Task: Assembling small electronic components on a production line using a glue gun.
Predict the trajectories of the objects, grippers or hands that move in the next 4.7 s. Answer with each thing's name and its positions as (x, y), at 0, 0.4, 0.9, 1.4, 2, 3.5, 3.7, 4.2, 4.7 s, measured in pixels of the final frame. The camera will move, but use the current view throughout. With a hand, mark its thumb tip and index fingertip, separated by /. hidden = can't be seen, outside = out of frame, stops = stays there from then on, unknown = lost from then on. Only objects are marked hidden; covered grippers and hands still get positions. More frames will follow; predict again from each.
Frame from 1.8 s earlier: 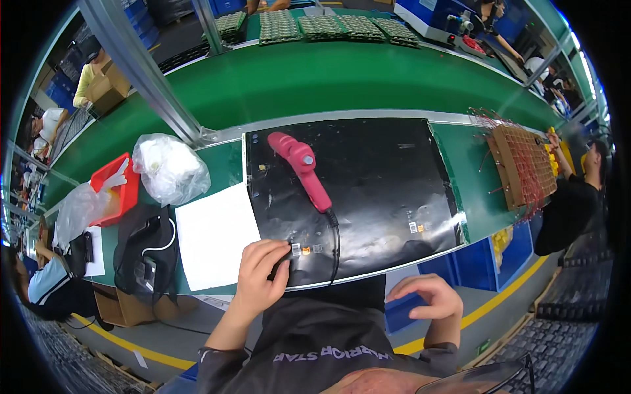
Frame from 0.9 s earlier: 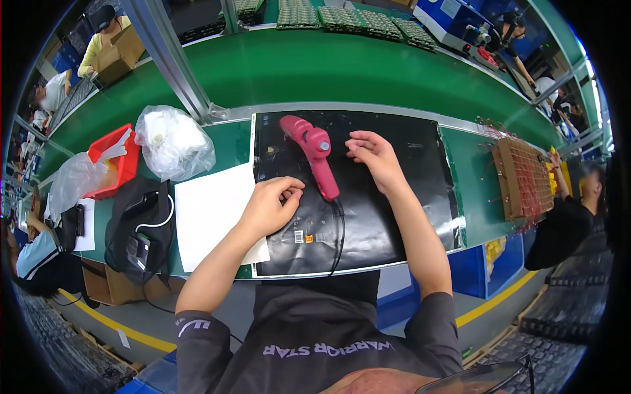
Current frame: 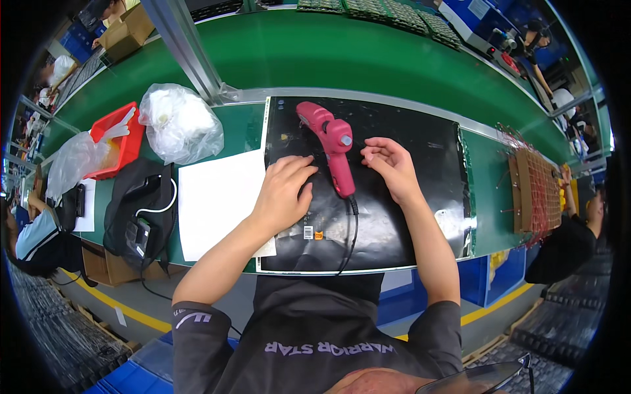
right hand: (367, 156)/(365, 142) (368, 155)/(366, 141) (366, 159)/(363, 143) (344, 179)/(346, 150) (342, 178)/(344, 151) (341, 180)/(343, 153) (340, 180)/(342, 151) (345, 175)/(346, 150) (393, 142)/(392, 130)

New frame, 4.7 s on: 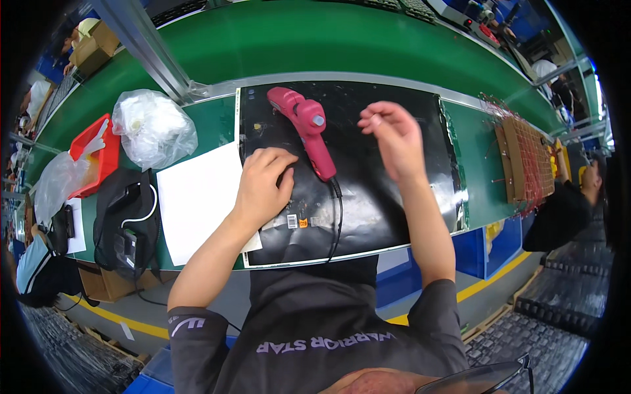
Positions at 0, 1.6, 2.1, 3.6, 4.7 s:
left hand: (289, 171)/(294, 161) (283, 170)/(286, 152) (285, 169)/(289, 151) (292, 172)/(296, 150) (297, 182)/(304, 164)
right hand: (370, 119)/(368, 107) (538, 309)/(503, 325) (522, 333)/(444, 383) (549, 324)/(546, 330) (531, 362)/(539, 353)

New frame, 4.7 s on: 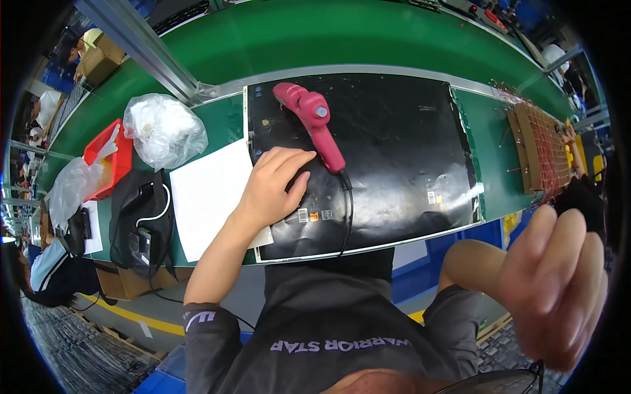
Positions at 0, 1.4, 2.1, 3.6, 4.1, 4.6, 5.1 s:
right hand: (542, 370)/(551, 361) (358, 127)/(355, 120) (347, 132)/(346, 126) (348, 134)/(348, 129) (341, 134)/(340, 130) (345, 137)/(344, 132) (349, 136)/(349, 132)

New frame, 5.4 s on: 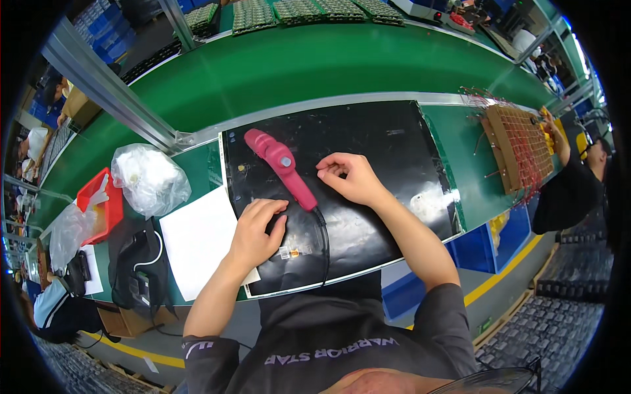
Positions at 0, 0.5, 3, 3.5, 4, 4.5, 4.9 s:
left hand: (283, 219)/(284, 205) (281, 216)/(282, 203) (146, 385)/(122, 379) (148, 373)/(122, 363) (189, 301)/(159, 261) (297, 223)/(301, 207) (291, 218)/(288, 196)

